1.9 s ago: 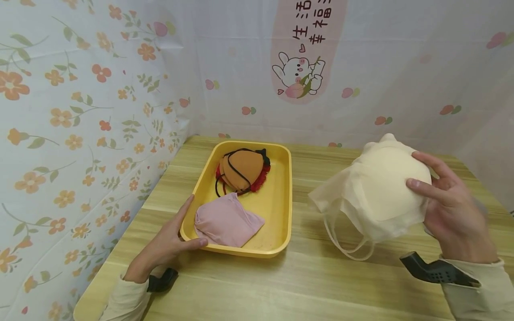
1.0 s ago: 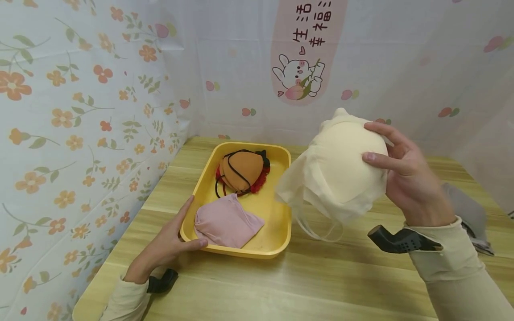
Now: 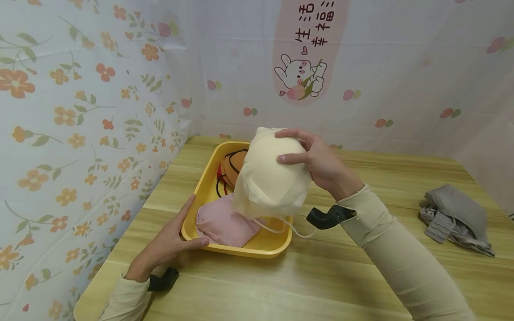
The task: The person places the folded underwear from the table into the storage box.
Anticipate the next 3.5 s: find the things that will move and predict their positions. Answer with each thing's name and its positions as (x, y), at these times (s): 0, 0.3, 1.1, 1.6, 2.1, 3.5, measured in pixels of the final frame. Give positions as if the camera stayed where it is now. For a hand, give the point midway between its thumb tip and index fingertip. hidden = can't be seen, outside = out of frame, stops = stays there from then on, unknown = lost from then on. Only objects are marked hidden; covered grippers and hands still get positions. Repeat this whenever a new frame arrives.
folded cream bra: (271, 175) (257, 184) (226, 208) (224, 217) stops
right hand: (278, 148) (257, 160) (228, 190) (231, 204) (234, 203) (356, 150)

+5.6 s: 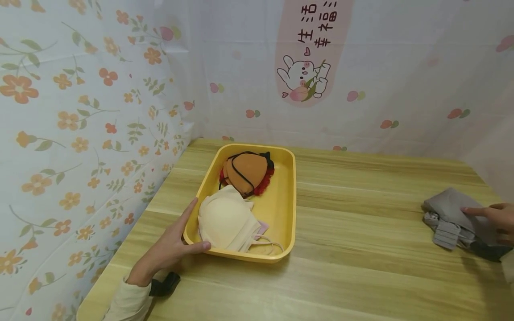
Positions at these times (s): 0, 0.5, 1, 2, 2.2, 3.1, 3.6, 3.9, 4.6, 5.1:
folded gray bra: (458, 218) (454, 215) (452, 213) (428, 187) (411, 185) (356, 176) (319, 171) (300, 170) (253, 194) (232, 208)

